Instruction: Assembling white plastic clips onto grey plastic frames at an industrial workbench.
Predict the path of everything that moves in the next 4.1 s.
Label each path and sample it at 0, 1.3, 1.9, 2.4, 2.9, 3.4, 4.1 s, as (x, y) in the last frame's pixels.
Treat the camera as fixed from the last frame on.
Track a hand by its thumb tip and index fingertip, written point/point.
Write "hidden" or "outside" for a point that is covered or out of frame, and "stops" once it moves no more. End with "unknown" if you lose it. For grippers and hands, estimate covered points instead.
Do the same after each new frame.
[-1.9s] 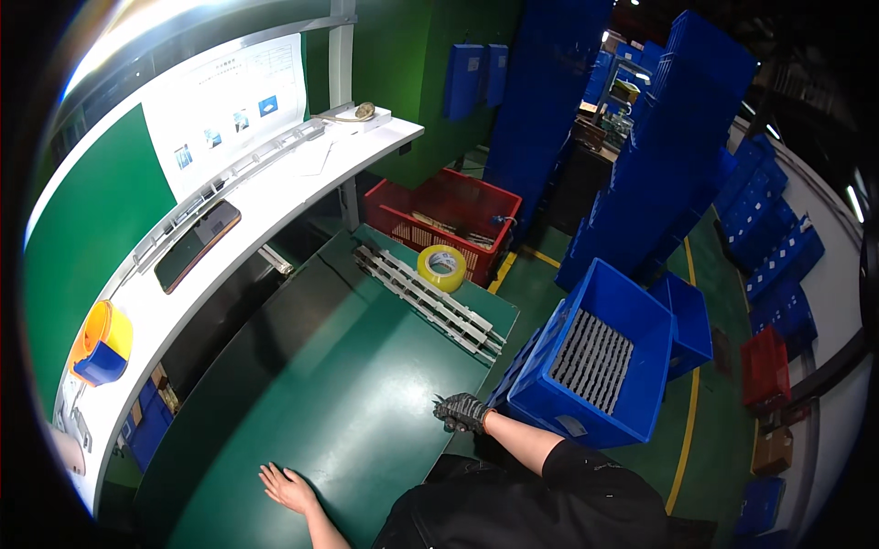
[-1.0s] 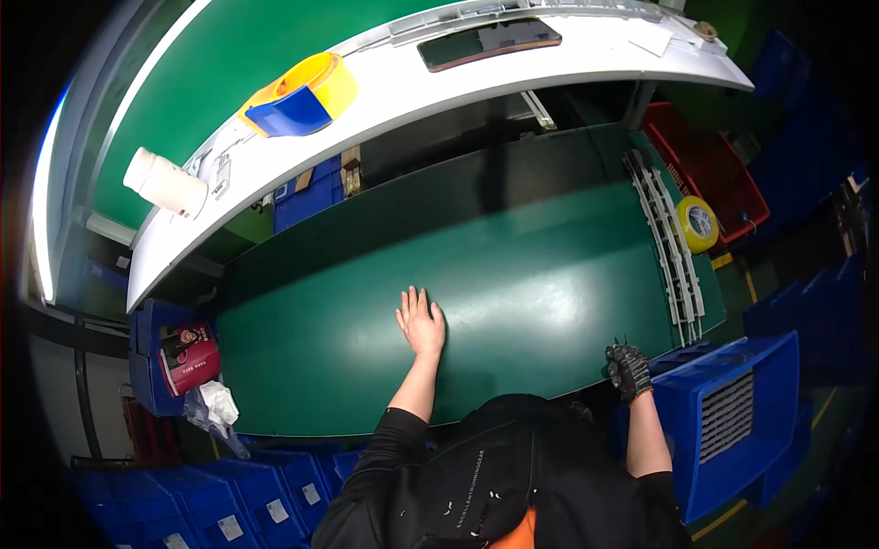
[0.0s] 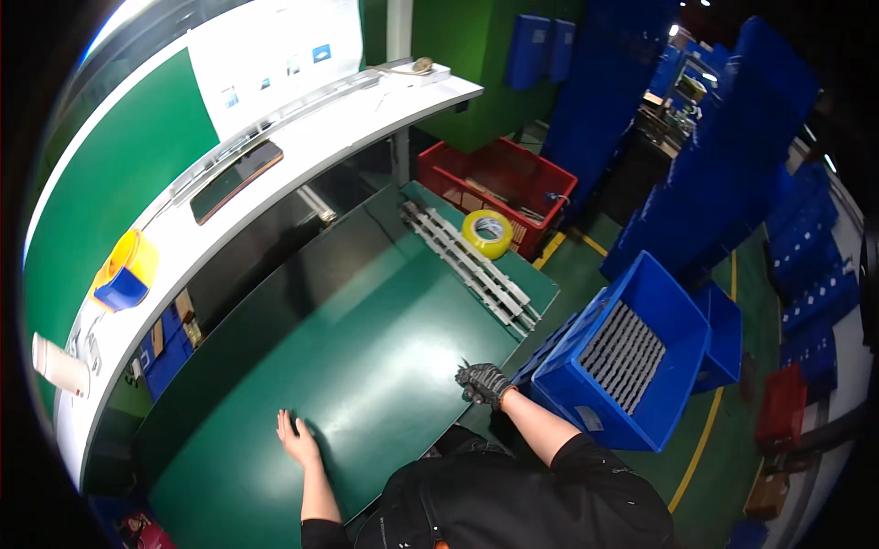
left hand: (298, 420)/(287, 412) (451, 531)/(450, 521) (455, 533)/(447, 541) (451, 510)/(452, 504) (462, 511)/(462, 497) (446, 517)/(440, 506) (462, 499)/(449, 496)
right hand: (462, 375)/(458, 381) (476, 367)/(475, 377) (477, 367)/(476, 375) (474, 367)/(474, 376) stops

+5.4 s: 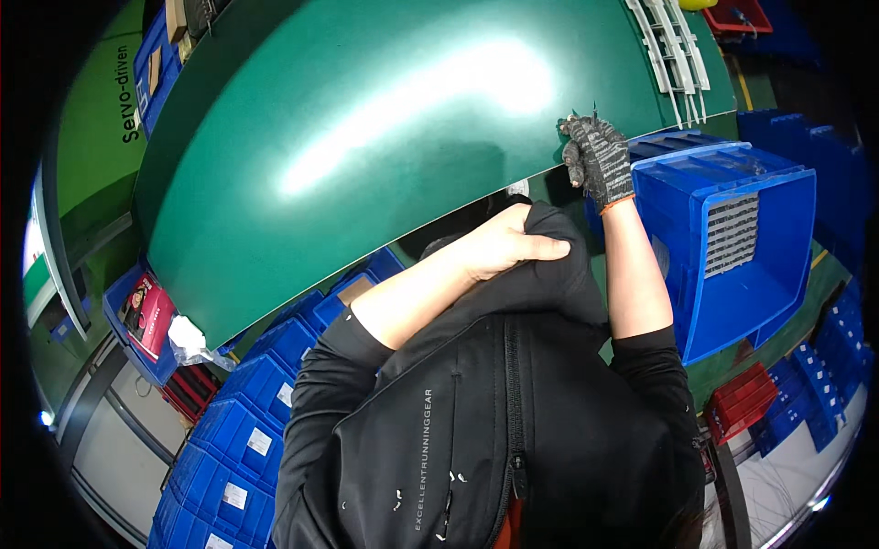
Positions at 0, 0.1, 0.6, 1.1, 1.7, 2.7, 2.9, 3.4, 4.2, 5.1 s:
grey plastic frame with fins: hidden hidden hidden hidden (202, 16) (314, 8) (328, 107) (342, 100) (306, 197) (316, 225)
grey plastic frame with fins: hidden hidden hidden hidden outside outside (333, 84) stops
small metal trimming knife: (575, 117) (575, 115) (577, 116) (573, 114) (579, 126) (580, 123) (571, 109) (459, 127) (351, 57) (350, 65)
left hand: (566, 249)/(571, 243) (564, 238)/(574, 235) (451, 242)/(436, 257) (376, 304)/(365, 299) (248, 50)/(230, 41) (386, 98)/(381, 83) (366, 189)/(371, 169) (343, 130)/(339, 132) (328, 289)/(321, 280) (315, 228)/(338, 190)
right hand: (570, 125)/(565, 127) (570, 124)/(565, 125) (574, 122)/(568, 126) (570, 121)/(563, 126) (581, 128)/(576, 139) (576, 126)/(571, 135) (560, 114)/(557, 122) (460, 144)/(457, 160) (328, 106)/(321, 115) (325, 125)/(331, 116)

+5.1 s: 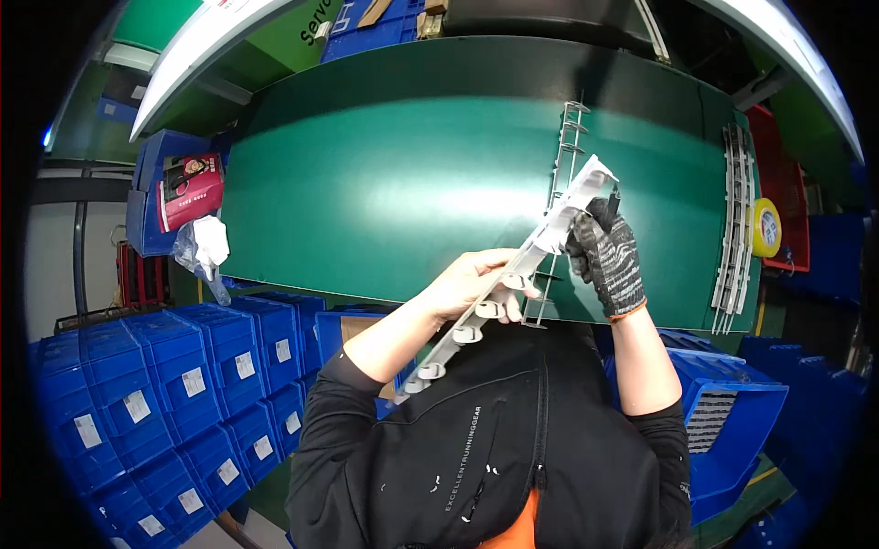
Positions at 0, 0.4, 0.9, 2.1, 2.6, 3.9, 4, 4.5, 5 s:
grey plastic frame with fins: (515, 270) (513, 262) (520, 263) (524, 271) (530, 273) (523, 268) (538, 279) (594, 252) (595, 270)
small metal trimming knife: (613, 203) (572, 227) (574, 241) (598, 247) (565, 275) (629, 246) (634, 244) (691, 216) (623, 251)
left hand: (516, 272)/(533, 258) (509, 264)/(521, 250) (512, 265)/(529, 253) (515, 267)/(536, 268) (524, 271)/(542, 271) (518, 265)/(538, 268) (531, 268)/(556, 282) (521, 282)/(541, 269) (534, 296)/(555, 288)
right hand: (576, 221)/(572, 215) (581, 244)/(577, 250) (579, 263)/(575, 261) (606, 262)/(610, 261) (573, 289)/(581, 283) (598, 265)/(590, 266) (627, 253)/(584, 227) (698, 218)/(666, 207) (629, 263)/(619, 257)

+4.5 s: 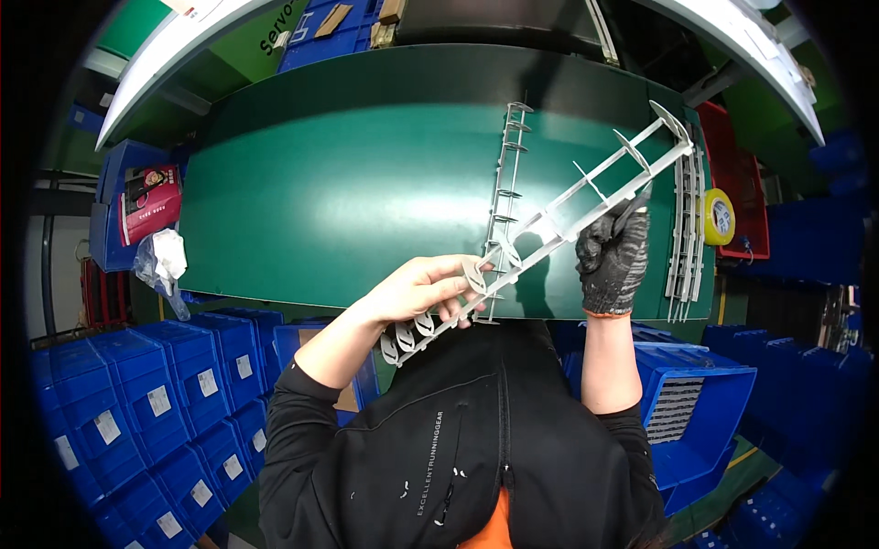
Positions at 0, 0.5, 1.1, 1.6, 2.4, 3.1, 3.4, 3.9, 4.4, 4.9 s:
grey plastic frame with fins: (536, 247) (536, 264) (539, 270) (532, 261) (509, 237) (511, 230) (501, 221) (515, 222) (517, 181) (525, 178)
small metal trimming knife: (633, 206) (566, 245) (564, 248) (546, 265) (509, 265) (544, 230) (523, 232) (553, 210) (486, 238) (530, 262)
left hand: (465, 279)/(486, 267) (479, 292)/(501, 285) (483, 293)/(504, 286) (483, 282)/(495, 287) (488, 290)/(482, 282) (488, 277)/(483, 263) (485, 268)/(480, 256) (488, 266)/(488, 238) (451, 240)/(465, 248) (463, 239)/(461, 245)
right hand: (641, 208)/(607, 200) (573, 256)/(563, 251) (571, 262)/(566, 262) (547, 268)/(537, 288) (532, 272)/(532, 270) (528, 245)/(526, 246) (509, 250)/(510, 239) (531, 225)/(528, 222) (497, 256)/(493, 250) (529, 258)/(508, 283)

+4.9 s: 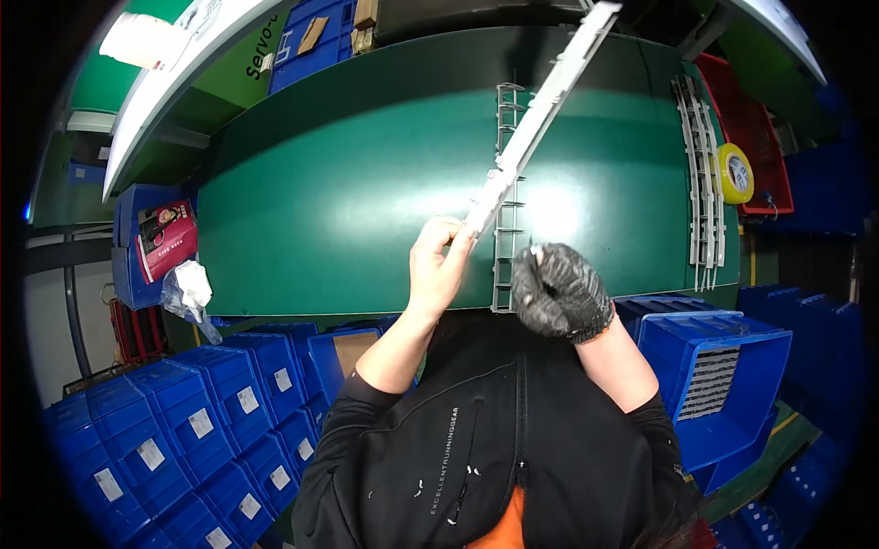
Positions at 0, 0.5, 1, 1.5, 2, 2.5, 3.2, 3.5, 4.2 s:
grey plastic frame with fins: (511, 162) (549, 179) (460, 184) (442, 175) (434, 177) stops
grey plastic frame with fins: (510, 202) (510, 202) (510, 202) (498, 190) (495, 190) (345, 226) (423, 298) (421, 305) (429, 310)
small metal trimming knife: (533, 248) (557, 176) (510, 227) (503, 219) (503, 222) (455, 278) (472, 252) (479, 251) (483, 253)
left hand: (467, 233)/(466, 239) (479, 249)/(482, 219) (435, 231)/(462, 232) (420, 227)/(443, 223) (400, 222)/(402, 212) (231, 148)/(256, 144) (454, 222)/(466, 227) (461, 226)/(470, 232) (465, 234)/(475, 239)
right hand: (531, 245)/(513, 274) (537, 194)/(527, 194) (513, 237)/(509, 235) (505, 231)/(514, 229) (508, 235)/(514, 223) (476, 291)/(466, 272) (475, 268)/(477, 261) (486, 270)/(491, 262) (487, 273)/(486, 261)

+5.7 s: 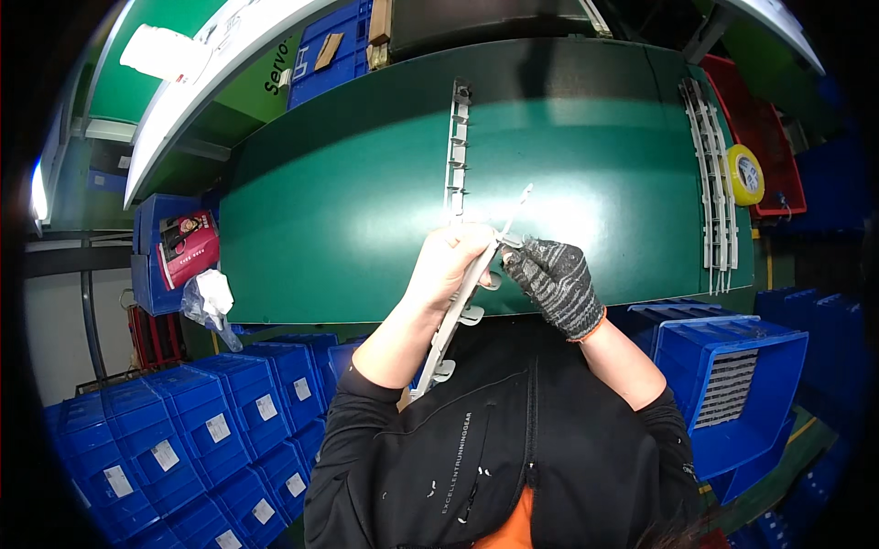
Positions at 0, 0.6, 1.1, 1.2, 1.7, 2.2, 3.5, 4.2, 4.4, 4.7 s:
grey plastic frame with fins: (460, 302) (463, 299) (461, 301) (461, 301) (494, 237) (432, 202) (485, 263) (476, 260) (470, 251) (491, 240)
small metal trimming knife: (510, 243) (503, 260) (505, 250) (510, 244) (544, 232) (570, 222) (546, 205) (539, 223) (552, 224) (530, 203)
left hand: (487, 232)/(499, 242) (486, 234)/(498, 238) (488, 231)/(498, 241) (488, 233)/(500, 241) (494, 244)/(495, 245) (438, 230)/(432, 229) (484, 215)/(515, 245) (471, 211)/(500, 224) (461, 203)/(479, 221) (497, 225)/(495, 235)
right hand: (504, 266)/(499, 251) (510, 273)/(503, 264) (502, 274)/(495, 259) (510, 265)/(502, 250) (523, 260)/(514, 262) (539, 248)/(536, 254) (545, 226)/(546, 214) (548, 240)/(549, 239) (567, 236)/(557, 237) (545, 221)/(539, 219)

